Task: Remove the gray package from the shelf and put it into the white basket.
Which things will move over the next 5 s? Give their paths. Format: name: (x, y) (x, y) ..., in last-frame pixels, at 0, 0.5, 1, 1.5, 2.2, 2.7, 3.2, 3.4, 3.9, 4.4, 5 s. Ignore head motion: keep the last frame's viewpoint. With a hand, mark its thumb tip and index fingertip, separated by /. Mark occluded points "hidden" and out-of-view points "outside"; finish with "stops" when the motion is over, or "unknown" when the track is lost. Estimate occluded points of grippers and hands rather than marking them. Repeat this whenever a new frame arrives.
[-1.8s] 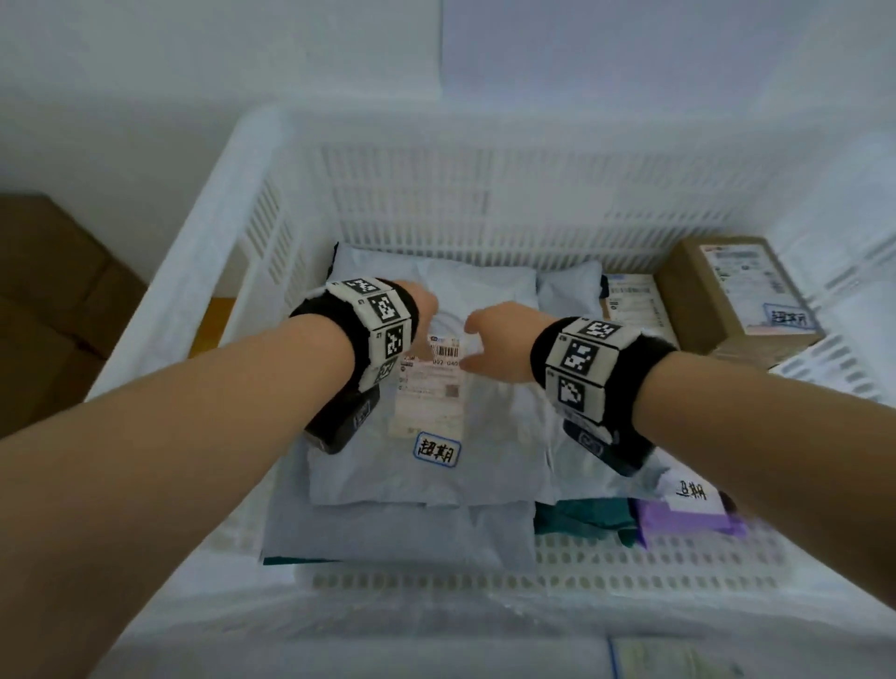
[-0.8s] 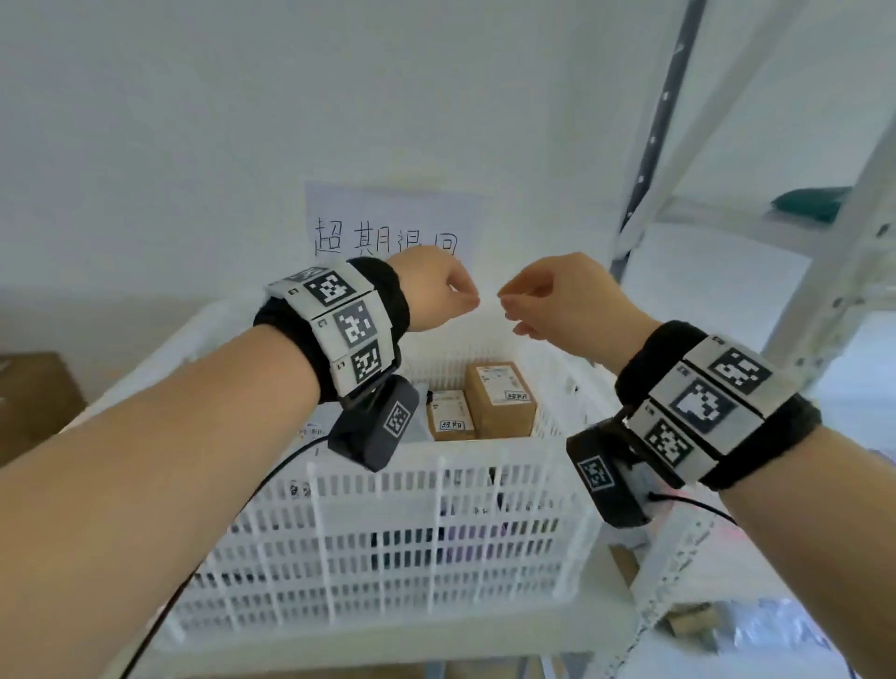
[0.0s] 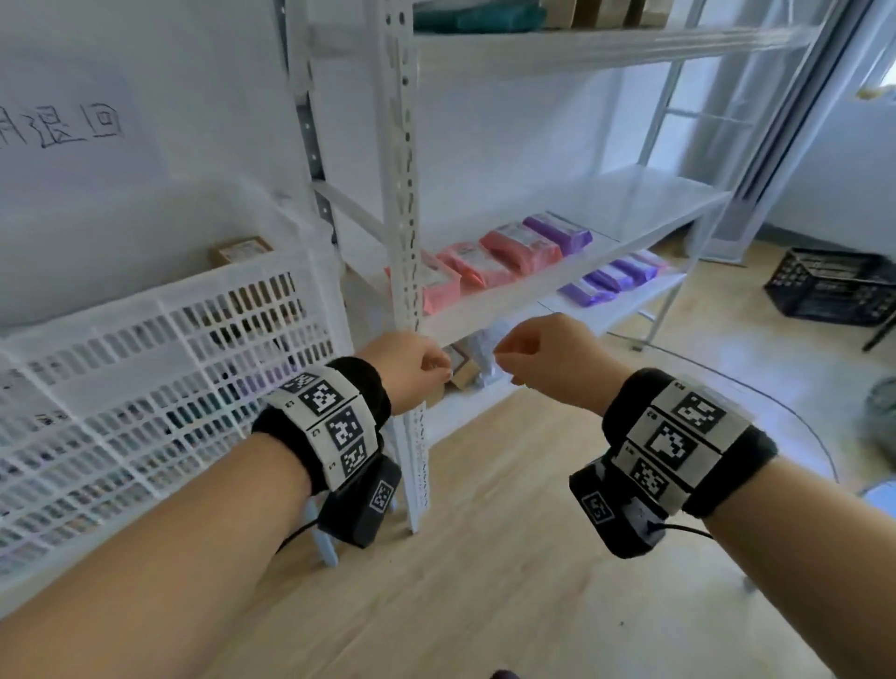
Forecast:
gray plastic mailer package: (486, 350) (486, 350) (486, 350) (486, 350) (486, 350) (489, 333) (511, 336) (516, 339) (516, 340) (533, 340) (580, 331)
left hand: (447, 365)/(449, 362) (625, 341)/(615, 342) (603, 325)/(597, 329) (553, 316)/(549, 320) (521, 354)/(510, 357) (496, 371)/(485, 372) (514, 376)/(511, 379) (520, 375)/(507, 380) (539, 369)/(501, 360) (548, 371)/(526, 365) (591, 362)/(564, 354)
right hand: (499, 351)/(492, 357) (684, 345)/(673, 348) (640, 324)/(639, 325) (590, 316)/(585, 319) (553, 332)/(547, 331) (530, 346)/(519, 336) (559, 344)/(546, 341) (563, 347)/(553, 342) (550, 359)/(538, 334) (568, 351)/(552, 325) (615, 341)/(597, 312)

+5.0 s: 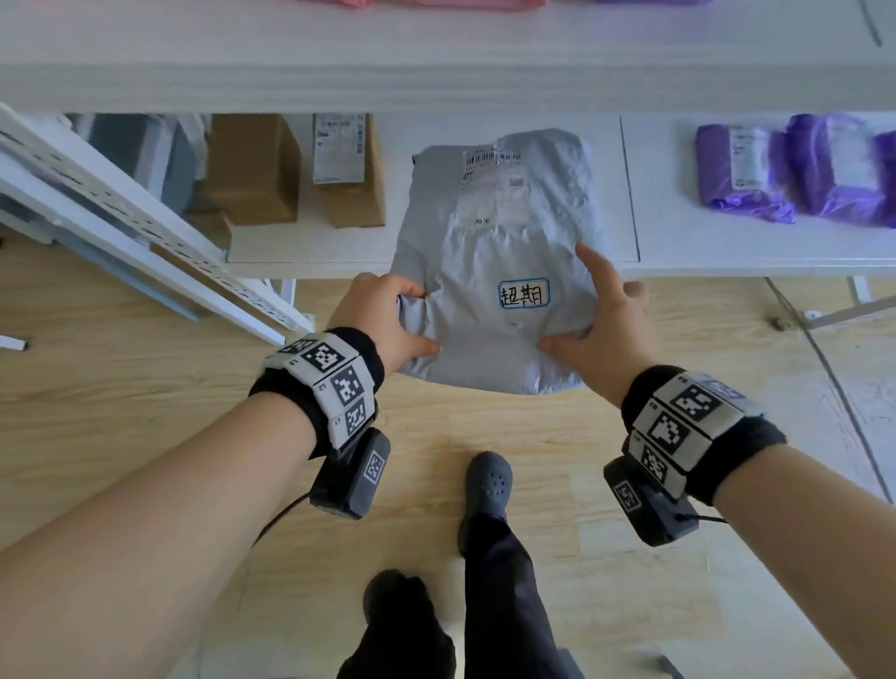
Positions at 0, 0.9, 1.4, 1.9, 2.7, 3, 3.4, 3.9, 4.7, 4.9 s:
gray plastic mailer package: (500, 260) outside hidden hidden hidden hidden hidden outside outside outside
left hand: (442, 343)/(420, 288) outside unknown
right hand: (543, 337)/(576, 241) (247, 635)/(282, 297) unknown

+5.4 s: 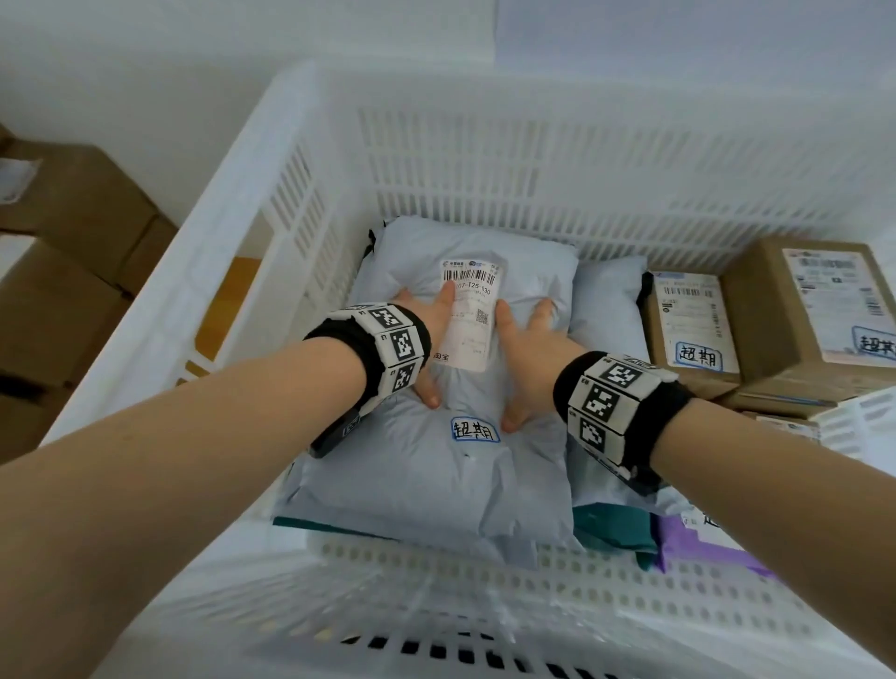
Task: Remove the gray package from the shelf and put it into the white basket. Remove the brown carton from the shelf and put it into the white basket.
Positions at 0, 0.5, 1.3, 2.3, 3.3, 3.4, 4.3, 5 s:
gray plastic mailer package: (448, 381) (453, 376) (454, 409) (454, 409) hidden hidden hidden hidden
left hand: (443, 409)/(449, 271) (442, 409)/(451, 281) (472, 318)/(456, 269) unknown
right hand: (505, 434)/(500, 295) (506, 432)/(502, 300) (506, 332)/(528, 291) unknown

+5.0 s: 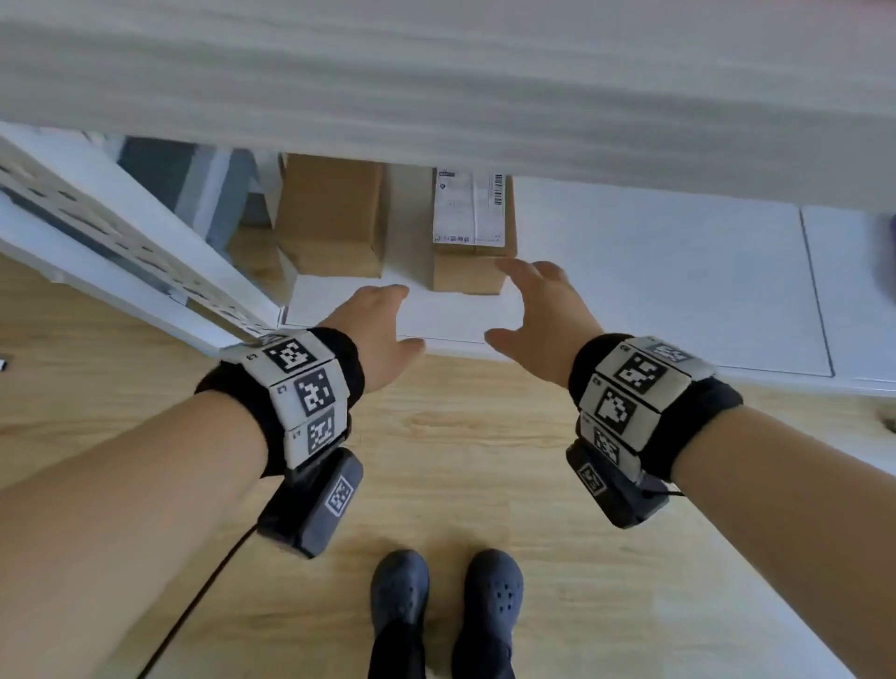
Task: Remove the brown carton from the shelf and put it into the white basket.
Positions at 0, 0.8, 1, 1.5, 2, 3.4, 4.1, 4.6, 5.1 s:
brown carton with yellow warning sticker: (473, 228) (569, 244) (588, 244) (583, 258) stops
brown carton with blue-bordered handwritten sticker: (332, 216) (332, 216) (332, 216) (332, 216) (330, 204) (407, 228) (418, 254) (425, 292) (463, 548)
left hand: (420, 334)/(401, 283) (543, 316)/(527, 249) (565, 314)/(553, 254) (451, 269)/(424, 199) (355, 265)/(304, 208) (386, 292)/(402, 242) (392, 286)/(388, 288) (390, 331)/(396, 322) (350, 642)/(331, 481)
right hand: (493, 331)/(498, 257) (577, 308)/(592, 255) (601, 309)/(614, 254) (491, 285)/(490, 218) (382, 278)/(382, 223) (451, 248)/(467, 233) (459, 283)/(462, 260) (477, 337)/(484, 308) (537, 621)/(561, 530)

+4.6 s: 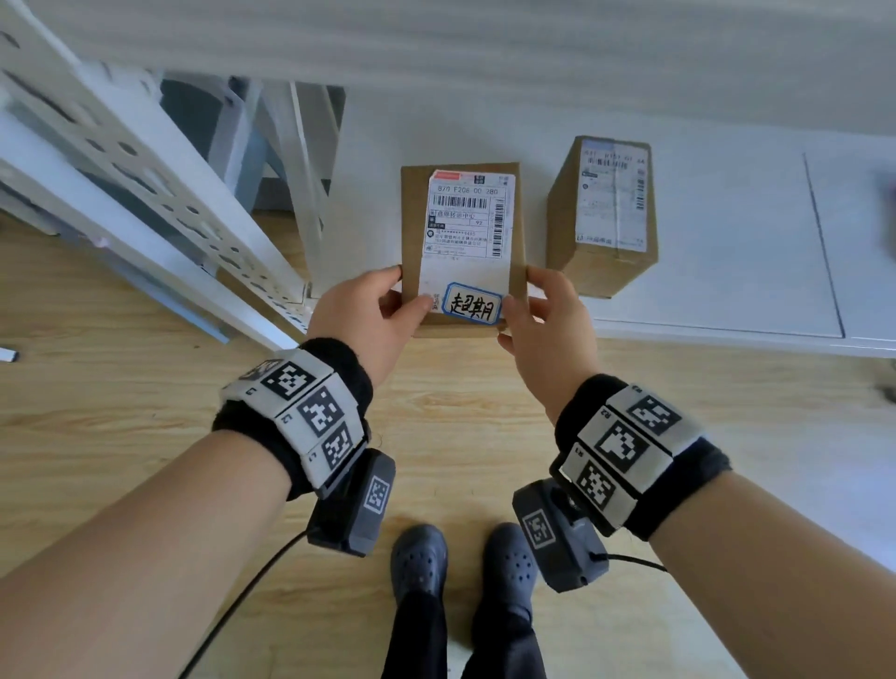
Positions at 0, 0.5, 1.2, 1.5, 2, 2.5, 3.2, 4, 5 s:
brown carton with blue-bordered handwritten sticker: (463, 248) (547, 362) hidden hidden hidden hidden hidden hidden hidden
left hand: (427, 288)/(431, 282) (463, 514)/(427, 384) unknown
right hand: (511, 294)/(515, 267) (617, 507)/(631, 433) unknown

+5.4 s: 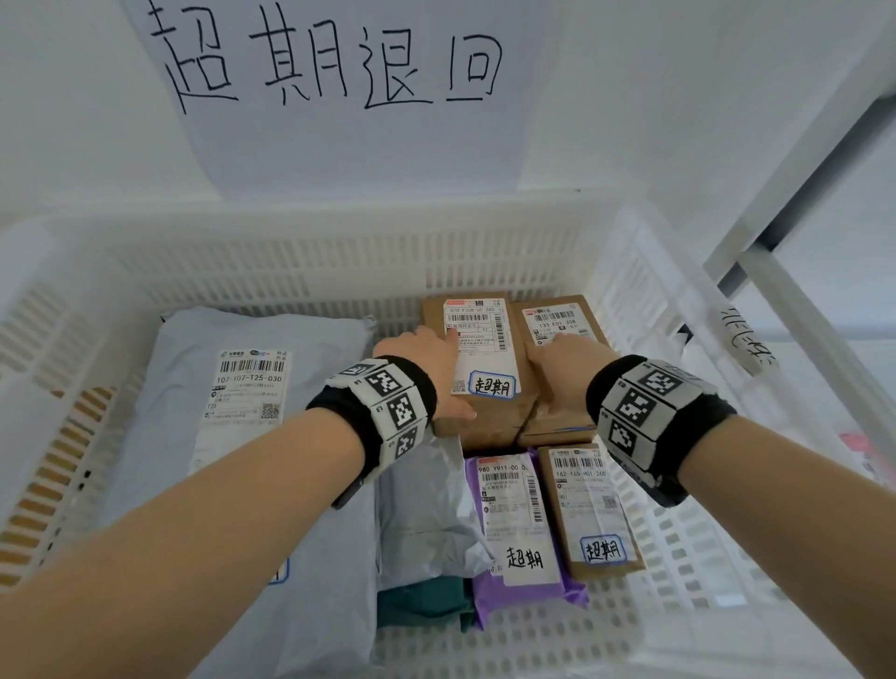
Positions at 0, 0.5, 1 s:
left hand: (480, 408)/(454, 323) (475, 413)/(448, 335) (482, 374)/(461, 325)
right hand: (543, 388)/(530, 355) (547, 383)/(530, 363) (517, 348)/(521, 328)

